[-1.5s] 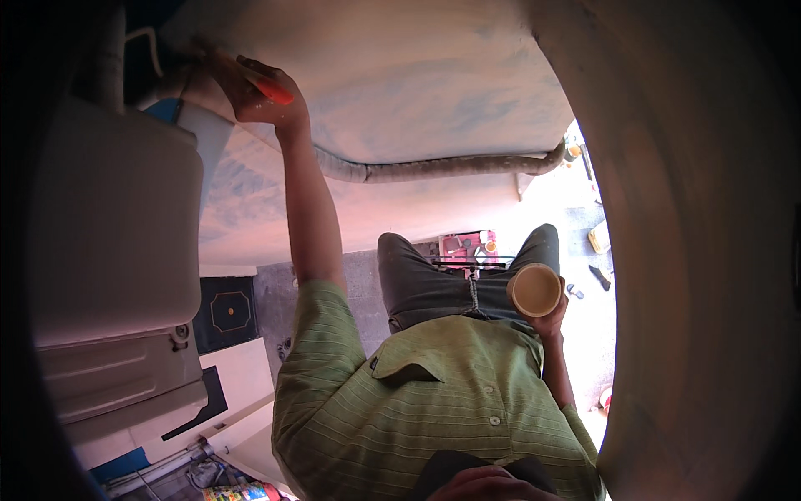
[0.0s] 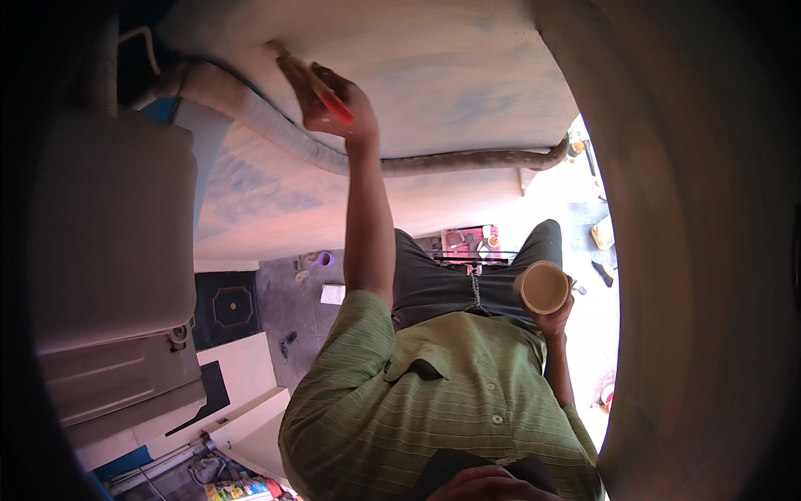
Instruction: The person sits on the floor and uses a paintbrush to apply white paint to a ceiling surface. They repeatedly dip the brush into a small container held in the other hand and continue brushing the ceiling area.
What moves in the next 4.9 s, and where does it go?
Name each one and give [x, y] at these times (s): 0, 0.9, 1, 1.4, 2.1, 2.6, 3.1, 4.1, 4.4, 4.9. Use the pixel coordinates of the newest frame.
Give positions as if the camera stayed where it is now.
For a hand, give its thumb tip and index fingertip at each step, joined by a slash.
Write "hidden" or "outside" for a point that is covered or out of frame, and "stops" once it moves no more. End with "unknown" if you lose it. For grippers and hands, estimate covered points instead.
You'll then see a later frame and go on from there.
paintbrush with red-tipped handle: [310, 79] [359, 81] [389, 83] [268, 100] [422, 91] [328, 93] [453, 106] [320, 112] [355, 80] [355, 97]
left hand: [310, 69]/[284, 61] [363, 70]/[339, 51] [388, 76]/[368, 53] [273, 86]/[247, 76] [428, 81]/[409, 59] [336, 79]/[309, 70] [458, 98]/[443, 77] [331, 100]/[313, 91] [361, 66]/[330, 58] [354, 80]/[334, 67]

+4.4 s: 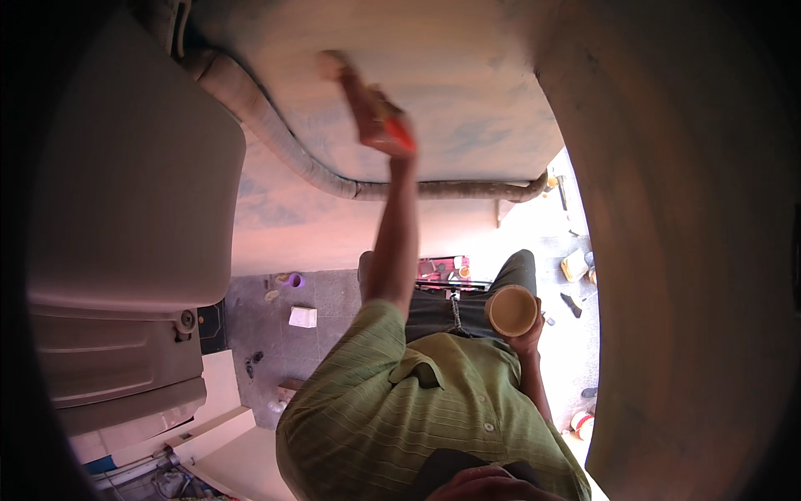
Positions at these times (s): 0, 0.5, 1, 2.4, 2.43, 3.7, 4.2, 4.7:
paintbrush with red-tipped handle: [370, 100] [371, 117] [478, 103] [317, 78] [298, 77] [312, 33] [538, 66] [276, 30]
left hand: [378, 88]/[351, 75] [372, 100]/[357, 84] [480, 97]/[460, 73] [334, 67]/[326, 53] [304, 69]/[297, 57] [323, 17]/[305, 4] [536, 59]/[536, 22] [289, 6]/outside

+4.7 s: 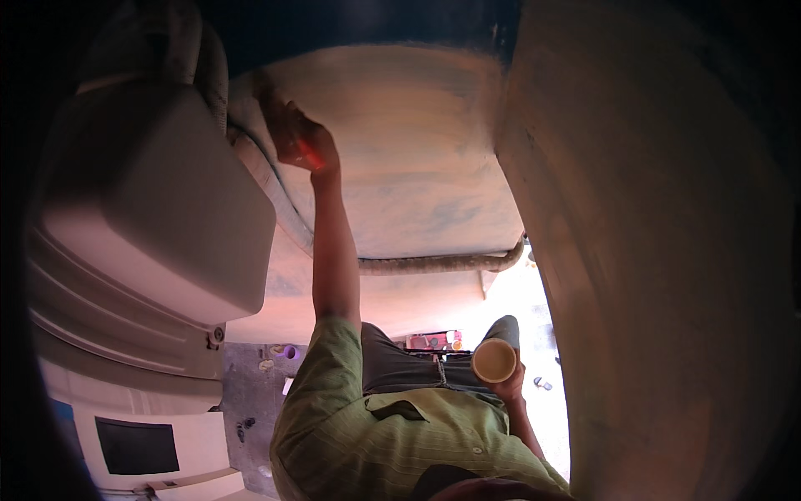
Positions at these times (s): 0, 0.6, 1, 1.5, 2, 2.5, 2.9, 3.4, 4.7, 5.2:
paintbrush with red-tipped handle: [288, 123] [495, 130] [306, 127] [380, 100] [346, 118] [290, 105] [426, 96] [388, 231] [458, 329] [467, 341]
small round paint cup: [494, 361] [505, 366] [498, 359] [499, 361] [502, 363] [485, 356] [483, 359] [485, 358] [456, 362] [455, 361]
left hand: [298, 104]/[286, 92] [497, 120]/[494, 91] [311, 114]/[300, 95] [392, 83]/[378, 61] [365, 96]/[354, 80] [299, 95]/[302, 107] [441, 85]/[436, 83] [399, 225]/[393, 210] [467, 329]/[471, 324] [465, 347]/[475, 338]
right hand: [477, 371]/[499, 347] [484, 374]/[513, 352] [478, 369]/[504, 346] [479, 371]/[504, 348] [481, 372]/[509, 348] [469, 371]/[498, 343] [468, 375]/[496, 349] [467, 372]/[494, 344] [444, 375]/[462, 343] [443, 380]/[464, 339]

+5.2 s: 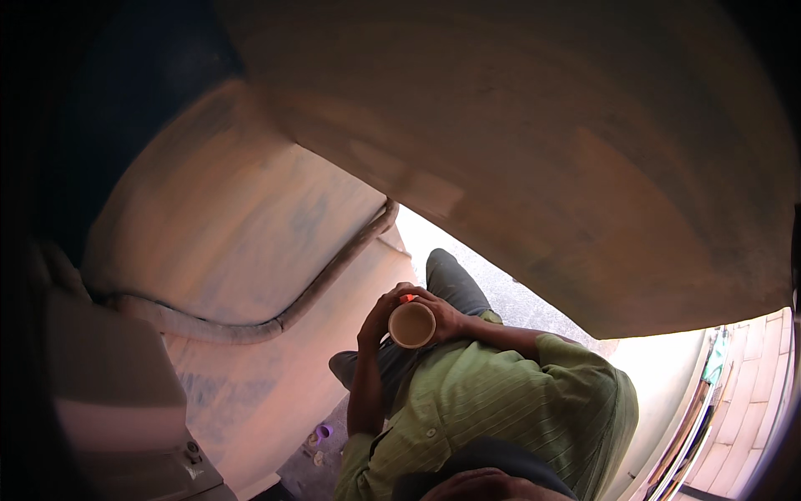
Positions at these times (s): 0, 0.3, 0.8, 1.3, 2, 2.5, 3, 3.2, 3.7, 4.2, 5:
paintbrush with red-tipped handle: [405, 301] [411, 299] [409, 295] [410, 293] [412, 269] [426, 258] [412, 259] [406, 263] [409, 267] [411, 271] [405, 280]
small round paint cup: [412, 324] [414, 325] [413, 321] [418, 318] [385, 314] [385, 317] stops
left hand: [410, 307]/[411, 293] [414, 304]/[414, 282] [401, 341]/[391, 317] [417, 341]/[398, 319] [408, 316]/[380, 299] [406, 318]/[374, 305] stops
right hand: [417, 347]/[399, 302] [421, 344]/[404, 303] [416, 334]/[401, 301] [416, 332]/[402, 303] [416, 294]/[414, 270] [428, 252]/[440, 243] [426, 240]/[421, 233] [422, 246]/[416, 249] [430, 253]/[424, 254] [422, 265]/[412, 268] [407, 282]/[400, 276]

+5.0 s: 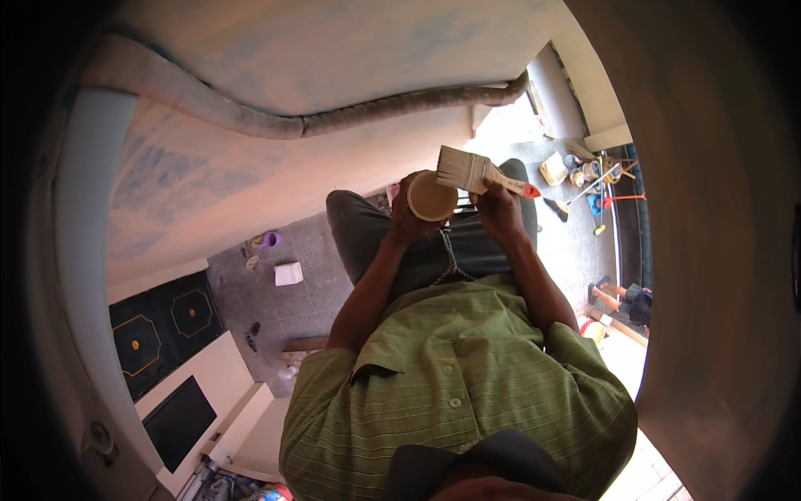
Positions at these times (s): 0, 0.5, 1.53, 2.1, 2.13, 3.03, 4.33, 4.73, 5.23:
paintbrush with red-tipped handle: [486, 174] [485, 184] [448, 194] [475, 196] [474, 197] [473, 212] [467, 208] stops
right hand: [488, 179]/[481, 165] [465, 190]/[468, 180] [442, 200]/[441, 189] [460, 195]/[467, 185] [458, 196]/[465, 186] [456, 209]/[465, 195] [454, 207]/[461, 199] stops

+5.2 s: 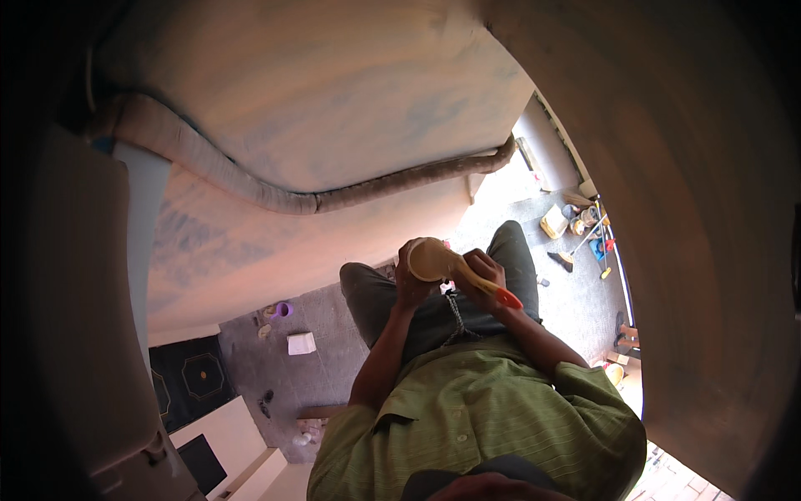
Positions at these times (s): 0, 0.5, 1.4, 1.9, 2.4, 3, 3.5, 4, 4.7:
paintbrush with red-tipped handle: [467, 274] [467, 278] [467, 279] [464, 275] [463, 269] [461, 251] [322, 163] [353, 127] [385, 130]
right hand: [453, 276]/[457, 267] [452, 278]/[456, 269] [452, 279]/[455, 272] [453, 277]/[458, 271] [457, 275]/[460, 269] [444, 254]/[450, 241] [299, 168]/[306, 157] [333, 126]/[336, 114] [372, 120]/[377, 114]

